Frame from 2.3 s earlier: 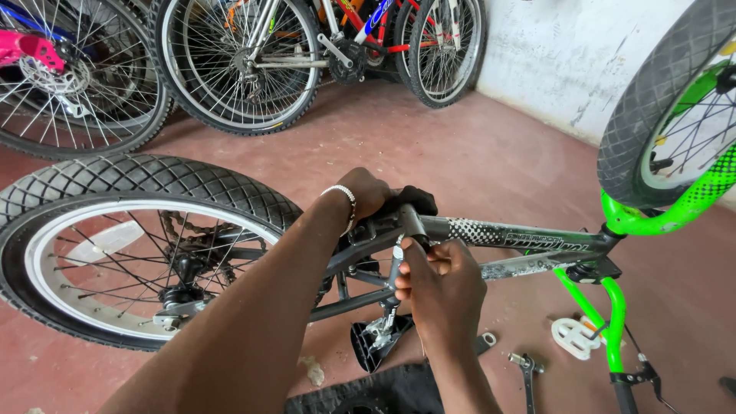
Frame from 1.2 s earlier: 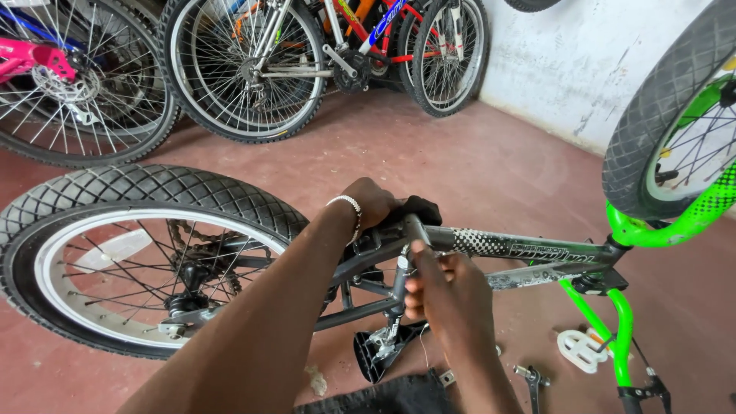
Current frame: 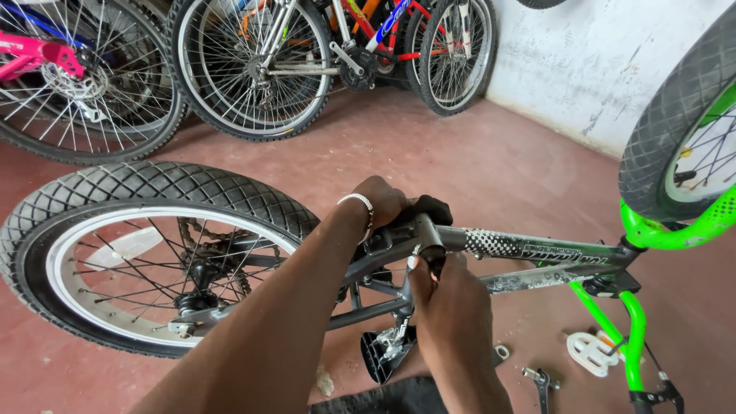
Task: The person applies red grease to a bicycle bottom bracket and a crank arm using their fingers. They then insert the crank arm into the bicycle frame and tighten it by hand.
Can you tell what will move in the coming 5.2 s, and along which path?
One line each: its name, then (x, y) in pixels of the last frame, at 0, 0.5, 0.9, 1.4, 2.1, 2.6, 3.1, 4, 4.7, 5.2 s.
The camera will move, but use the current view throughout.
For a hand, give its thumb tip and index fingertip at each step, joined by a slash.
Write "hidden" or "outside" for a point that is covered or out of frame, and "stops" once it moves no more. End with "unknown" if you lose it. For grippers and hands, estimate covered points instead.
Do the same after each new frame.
left hand: (409, 202)/(396, 212) (403, 204)/(394, 213) (403, 203)/(392, 210) (408, 203)/(397, 211) (406, 202)/(399, 208) (409, 202)/(396, 214) (406, 202)/(394, 214) (402, 202)/(391, 214) (396, 203)/(391, 210) (384, 205)/(390, 213)
right hand: (416, 265)/(434, 278) (413, 259)/(435, 261) (419, 263)/(441, 258) (424, 265)/(440, 257) (424, 264)/(440, 257) (442, 248)/(438, 264) (423, 256)/(435, 263) (434, 249)/(418, 264) (421, 251)/(416, 280) (412, 261)/(441, 281)

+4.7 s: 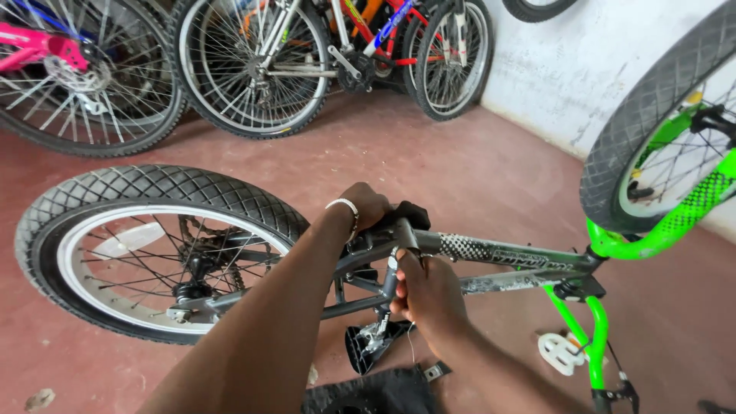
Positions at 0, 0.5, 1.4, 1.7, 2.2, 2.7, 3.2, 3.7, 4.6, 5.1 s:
right hand: (403, 254)/(398, 282) (394, 264)/(421, 283) (396, 262)/(417, 285) (396, 263)/(416, 285) (424, 250)/(403, 268) (402, 268)/(417, 284) (395, 273)/(412, 277) (396, 269)/(411, 267) (400, 259)/(395, 289) (423, 253)/(402, 273)

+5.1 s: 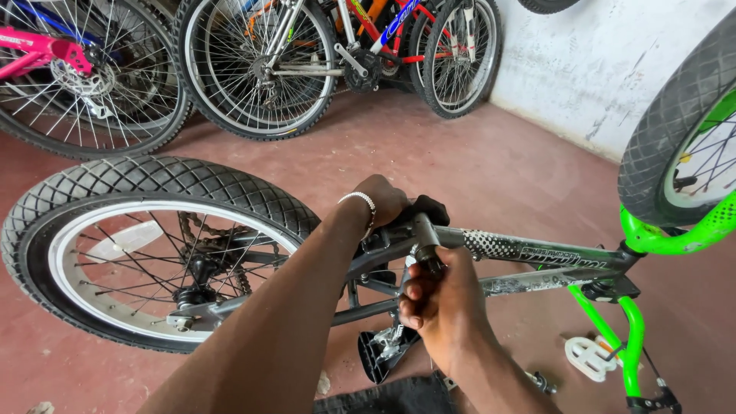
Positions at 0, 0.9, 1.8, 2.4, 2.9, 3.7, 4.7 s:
left hand: (407, 202)/(391, 214) (406, 204)/(398, 210) (403, 203)/(391, 216) (406, 201)/(393, 214) (407, 204)/(392, 215) (393, 207)/(387, 215) (398, 206)/(389, 218)
right hand: (440, 251)/(418, 272) (424, 258)/(416, 285) (440, 250)/(413, 273) (433, 246)/(416, 275) (443, 245)/(413, 270) (409, 266)/(434, 266) (408, 270)/(430, 271)

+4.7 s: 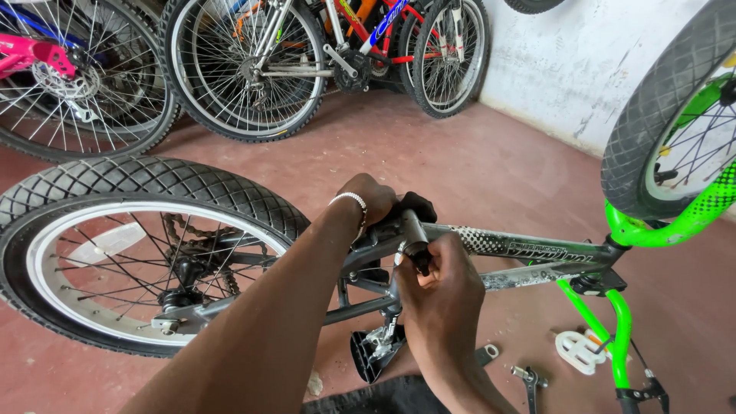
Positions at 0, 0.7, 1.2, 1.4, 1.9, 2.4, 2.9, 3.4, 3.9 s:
right hand: (399, 264)/(420, 264) (414, 252)/(427, 257) (405, 262)/(427, 263) (405, 263)/(427, 262) (407, 256)/(429, 270) (407, 260)/(423, 266) (402, 268)/(421, 268) (408, 271)/(421, 260) (410, 260)/(429, 270)

